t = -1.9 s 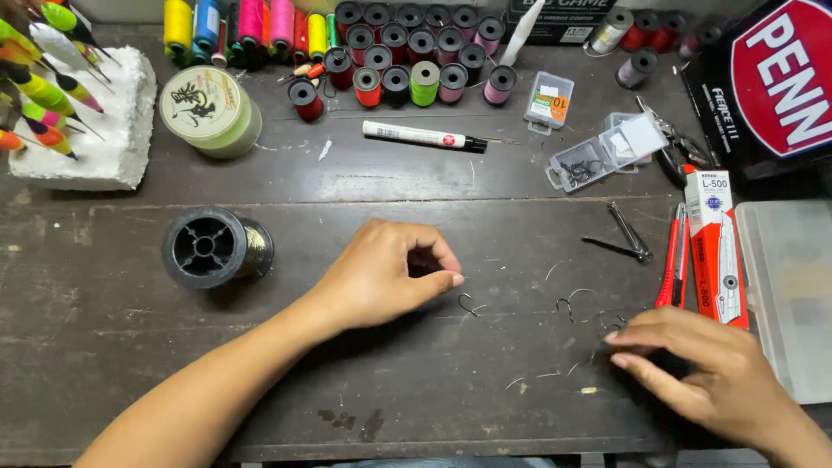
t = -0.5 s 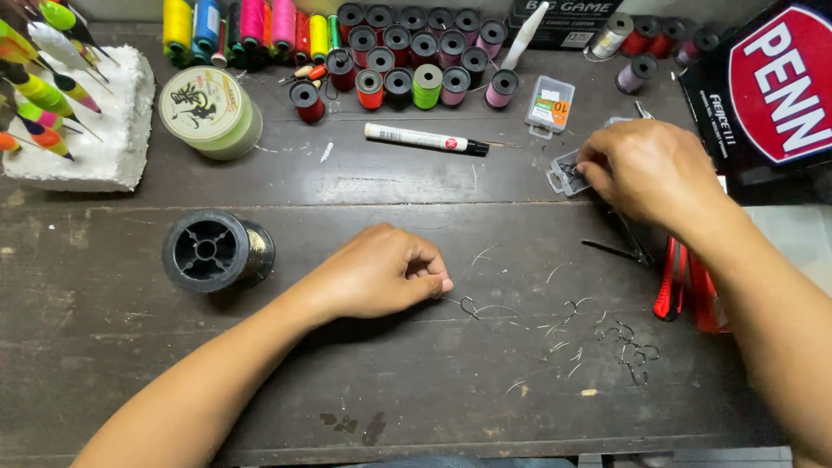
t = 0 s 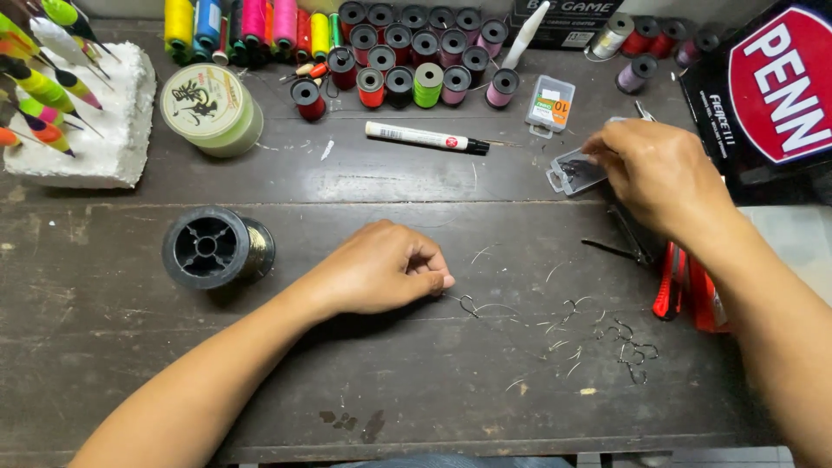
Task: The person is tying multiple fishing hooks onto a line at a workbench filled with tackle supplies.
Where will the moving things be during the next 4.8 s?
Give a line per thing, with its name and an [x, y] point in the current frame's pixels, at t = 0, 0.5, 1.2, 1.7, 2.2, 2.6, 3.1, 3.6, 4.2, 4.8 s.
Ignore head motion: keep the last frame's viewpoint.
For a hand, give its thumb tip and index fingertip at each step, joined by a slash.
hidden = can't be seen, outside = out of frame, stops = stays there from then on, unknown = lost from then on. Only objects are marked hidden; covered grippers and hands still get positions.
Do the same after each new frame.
black fishing hook: hidden [576, 213] [576, 182] [514, 215] [478, 222] [487, 232] [485, 243] [474, 232] [473, 227] [474, 224]
thin clear fishing line: [450, 292] [455, 289] [462, 315] hidden hidden hidden hidden hidden hidden hidden
left hand: [448, 283]/[436, 294] [452, 281]/[438, 295] [458, 307]/[445, 315] [478, 260]/[472, 230] [476, 233]/[470, 237] [485, 243]/[479, 247] [484, 256]/[466, 265] [473, 247]/[452, 258] [472, 240]/[455, 255] [475, 236]/[462, 245]
right hand: [604, 153]/[592, 151] [589, 214]/[596, 214] [576, 174]/[579, 183] [518, 210]/[521, 211] [493, 237]/[480, 215] [505, 234]/[501, 231] [502, 257]/[492, 234] [597, 137]/[602, 137] [605, 140]/[598, 129] [516, 228]/[518, 231]

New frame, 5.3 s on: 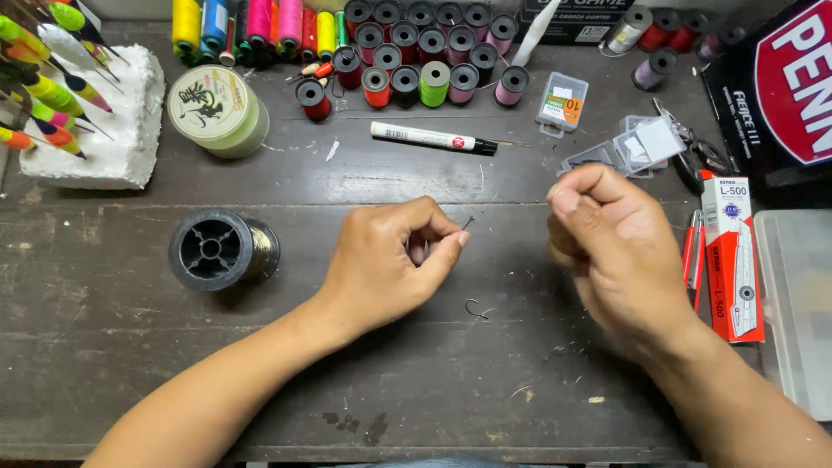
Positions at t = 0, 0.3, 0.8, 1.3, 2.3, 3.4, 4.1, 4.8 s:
black fishing hook: [465, 226] [477, 254] [486, 253] [471, 221] [469, 223] [463, 214] [470, 226] [475, 242]
thin clear fishing line: [530, 203] [488, 241] [492, 245] [489, 231] hidden [483, 232] [485, 248] [483, 238]
left hand: [459, 236]/[448, 250] [471, 261]/[463, 263] [483, 257]/[490, 272] [467, 234]/[472, 237] [460, 226]/[460, 226] [458, 221]/[459, 231] [463, 231]/[464, 245] [464, 236]/[468, 240]
right hand: [560, 196]/[562, 203] [489, 250]/[490, 243] [495, 248]/[495, 250] [498, 235]/[499, 237] [476, 259]/[476, 240] [496, 247]/[493, 254] [494, 259]/[493, 275] [484, 252]/[485, 262]

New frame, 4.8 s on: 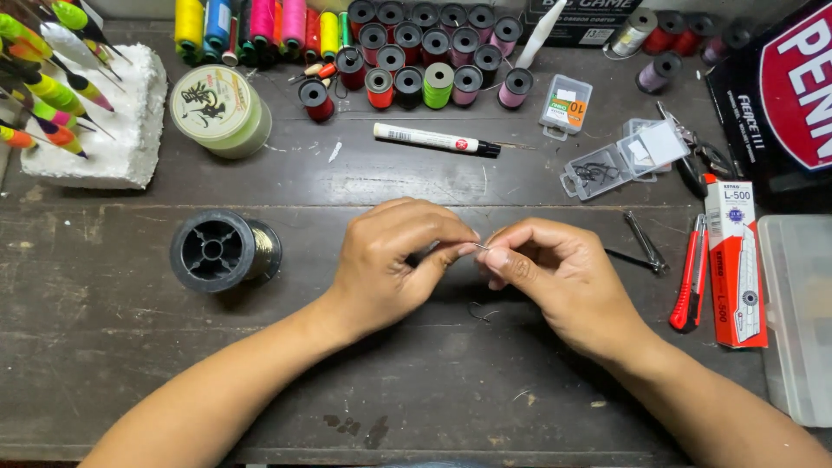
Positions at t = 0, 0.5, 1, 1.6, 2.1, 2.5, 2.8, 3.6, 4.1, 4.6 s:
black fishing hook: [478, 246] [480, 257] [481, 249] [478, 259] [485, 252] [490, 263] [488, 256] [497, 239] [508, 235] [558, 213]
thin clear fishing line: [486, 242] hidden hidden hidden [549, 255] [531, 277] [522, 287] hidden hidden [471, 305]
left hand: [468, 240]/[471, 244] [476, 257]/[482, 252] [467, 244]/[470, 248] [481, 266]/[483, 267] [492, 269]/[486, 203] [491, 288]/[499, 215] [488, 277]/[493, 207] [496, 245]/[495, 187] [509, 248]/[511, 198] [464, 281]/[476, 245]
right hand: [487, 256]/[488, 266] [481, 265]/[476, 276] [487, 254]/[490, 248] [487, 266]/[489, 261] [620, 242]/[614, 237] outside outside/[791, 72] [509, 254]/[493, 240] [529, 233]/[521, 241] [573, 202]/[575, 207]

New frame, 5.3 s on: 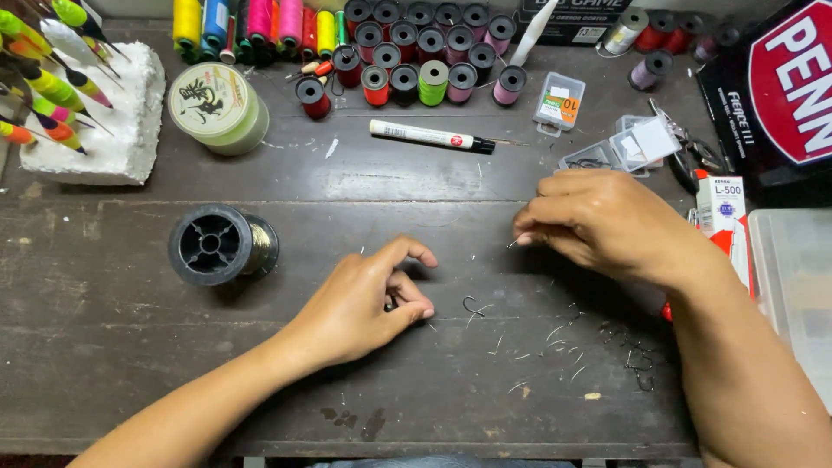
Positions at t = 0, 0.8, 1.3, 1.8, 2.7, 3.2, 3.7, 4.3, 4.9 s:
black fishing hook: [514, 243] [503, 251] [497, 257] [499, 253] [490, 237] [487, 238] [490, 235] [497, 242] [502, 246]
thin clear fishing line: [432, 324] hidden hidden [510, 235] [541, 213] [672, 145] [476, 352] [463, 349] [462, 352]
left hand: [426, 308]/[430, 271] [448, 263]/[463, 250] [493, 261]/[487, 276] [491, 259]/[480, 274] [479, 244]/[470, 260] [477, 244]/[467, 261] [485, 244]/[482, 260] [490, 253]/[492, 260] [491, 259]/[498, 256]
right hand: [524, 235]/[520, 236] [518, 243]/[511, 248] [508, 252]/[503, 249] [521, 216]/[528, 220] [578, 201]/[586, 194] [811, 63]/[795, 59] [534, 233]/[583, 202] [504, 264]/[544, 236] [503, 266]/[545, 248]

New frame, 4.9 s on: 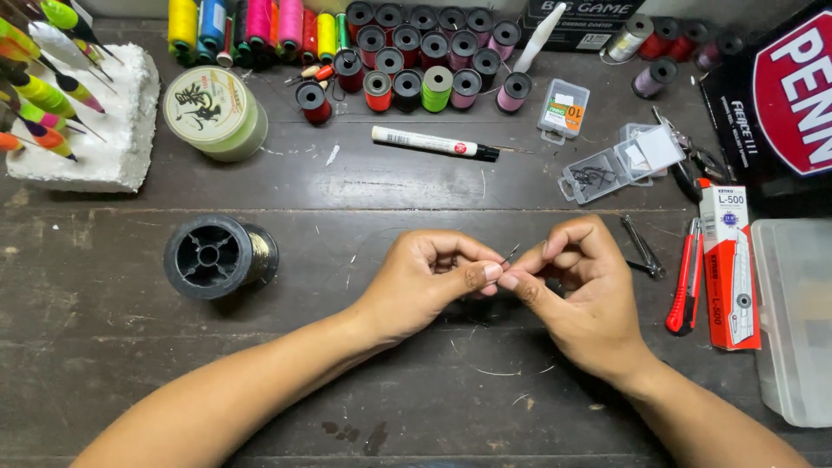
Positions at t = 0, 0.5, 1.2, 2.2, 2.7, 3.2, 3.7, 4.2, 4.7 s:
black fishing hook: [508, 256] [506, 254] [505, 275] [506, 277] [509, 270] [509, 255] [505, 247] [520, 281] [502, 244]
thin clear fishing line: [468, 365] [493, 373] [501, 381] [502, 364] [500, 345] [526, 247] [492, 345] [505, 321] [509, 322]
left hand: [498, 271]/[505, 266] [495, 263]/[494, 270] [497, 284]/[499, 293] [508, 288]/[501, 287] [503, 271]/[503, 270] [491, 258]/[489, 267] [487, 250]/[486, 259] [491, 272]/[502, 278] [485, 249]/[489, 259]
right hand: [510, 277]/[552, 259] [549, 249]/[569, 237] [511, 285]/[508, 273] [523, 271]/[516, 269] [528, 261]/[520, 264] [538, 238]/[542, 236] [569, 248]/[573, 260] [553, 245]/[554, 254] [509, 292]/[507, 287]

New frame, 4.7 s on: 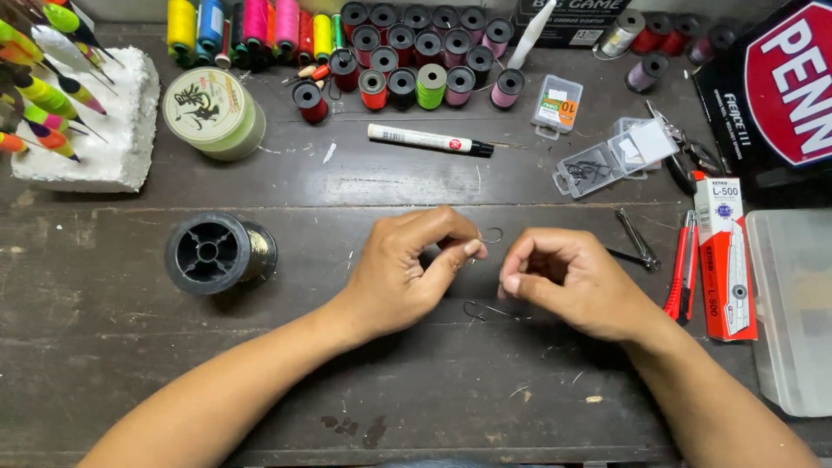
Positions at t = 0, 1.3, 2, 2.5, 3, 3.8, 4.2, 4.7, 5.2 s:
black fishing hook: [493, 235] [508, 258] [528, 294] [499, 249] [528, 294] [527, 293] [505, 256] [521, 284] [520, 285]
thin clear fishing line: [502, 313] [484, 326] [520, 274] [477, 289] [516, 277] [515, 277] [482, 293] [497, 269] [515, 278]
left hand: [476, 240]/[480, 250] [477, 259]/[491, 269] [507, 300]/[500, 298] [481, 260]/[482, 260] [504, 296]/[508, 298] [504, 296]/[505, 300] [482, 264]/[487, 264] [492, 286]/[507, 280] [501, 280]/[494, 286]
right hand: [502, 284]/[500, 280] [503, 262]/[499, 257] [529, 264]/[530, 265] [482, 292]/[476, 294] [520, 252]/[515, 254] [521, 253]/[516, 255] [488, 298]/[481, 303] [498, 273]/[495, 278] [529, 276]/[526, 275]

